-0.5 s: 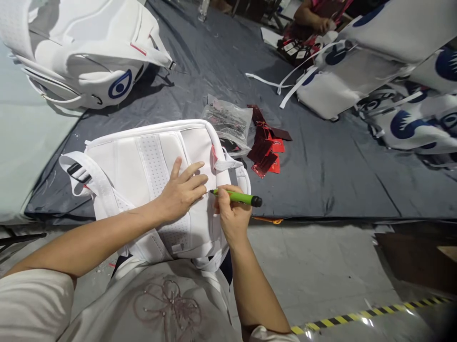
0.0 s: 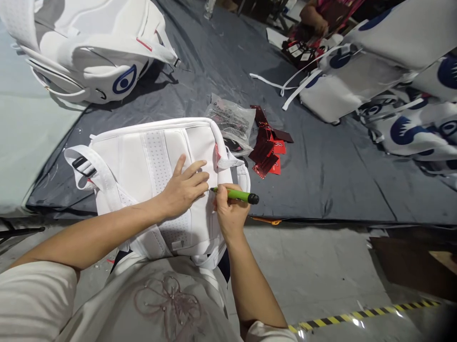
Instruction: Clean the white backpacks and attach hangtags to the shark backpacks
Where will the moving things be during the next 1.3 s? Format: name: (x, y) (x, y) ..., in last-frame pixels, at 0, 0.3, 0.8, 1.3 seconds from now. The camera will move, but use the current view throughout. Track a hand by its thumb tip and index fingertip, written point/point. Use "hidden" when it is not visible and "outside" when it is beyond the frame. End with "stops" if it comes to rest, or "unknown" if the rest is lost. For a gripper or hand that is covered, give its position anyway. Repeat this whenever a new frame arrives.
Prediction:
white shark backpack: (163, 188) (160, 194) (157, 198) (161, 195)
green pen-shaped tool: (236, 195) (235, 196) (230, 195) (225, 194)

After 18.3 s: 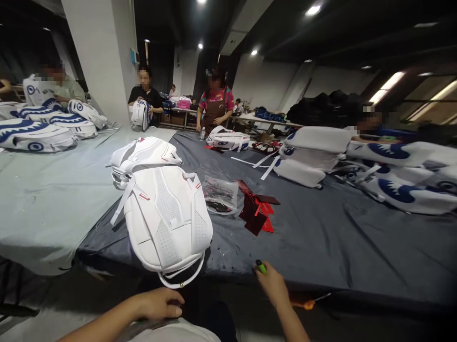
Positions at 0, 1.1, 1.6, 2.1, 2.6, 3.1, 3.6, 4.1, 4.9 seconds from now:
white shark backpack: (168, 220) (160, 234) (160, 243) (167, 242) (167, 242) (166, 240) (165, 238) (165, 240) (166, 242)
green pen-shaped tool: (261, 268) (207, 243) (201, 248) (218, 287) (212, 276) (207, 268) (203, 260) (208, 266) (207, 263)
left hand: (178, 318)/(181, 309) (183, 308)/(184, 275) (176, 209)/(171, 201) (192, 258)/(177, 249) (175, 237)/(180, 241) (177, 232)/(179, 233) (176, 233)/(179, 232) (175, 234)/(178, 236) (170, 242)/(176, 245)
right hand: (259, 264)/(259, 264) (202, 240)/(210, 229) (202, 249)/(204, 246) (222, 293)/(220, 274) (215, 280)/(215, 276) (202, 262)/(211, 267) (198, 256)/(210, 260) (204, 264)/(210, 261) (199, 256)/(205, 259)

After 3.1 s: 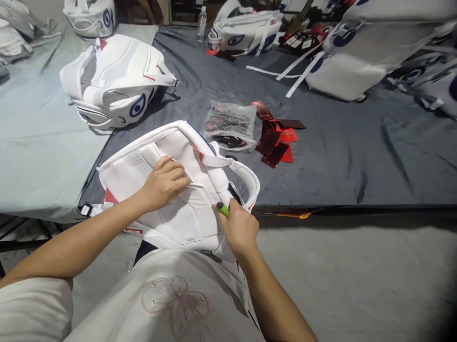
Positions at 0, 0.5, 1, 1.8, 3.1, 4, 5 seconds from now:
white shark backpack: (174, 190) (172, 188) (172, 191) (175, 194) (171, 209) (194, 220) (182, 218)
green pen-shaped tool: (224, 210) (219, 204) (224, 208) (226, 209) (217, 216) (192, 215) (200, 166)
left hand: (186, 184)/(188, 184) (185, 184)/(188, 183) (184, 187)/(188, 189) (180, 199)/(188, 201) (178, 185)/(169, 180) (173, 172)/(184, 132) (178, 172)/(184, 142)
right hand: (218, 206)/(228, 208) (213, 201)/(226, 203) (220, 208)/(226, 203) (216, 203)/(222, 205) (202, 212)/(203, 191) (185, 207)/(179, 201) (188, 176)/(194, 153)

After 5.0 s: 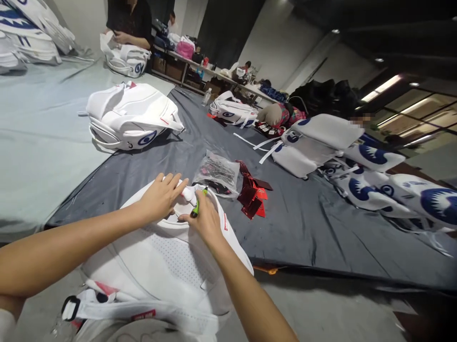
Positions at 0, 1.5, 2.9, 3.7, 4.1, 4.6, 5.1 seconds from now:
white shark backpack: (168, 255) (177, 248) (172, 244) (167, 244) (166, 242) stops
green pen-shaped tool: (198, 204) (201, 212) (190, 218) (188, 222) (185, 218) (182, 218) (182, 220)
left hand: (176, 205)/(189, 179) (178, 203)/(188, 179) (178, 197)/(187, 180) (177, 196)/(187, 179) stops
right hand: (184, 211)/(195, 191) (191, 218)/(198, 193) (186, 221)/(177, 214) (187, 225)/(178, 215) (179, 219)/(177, 214) stops

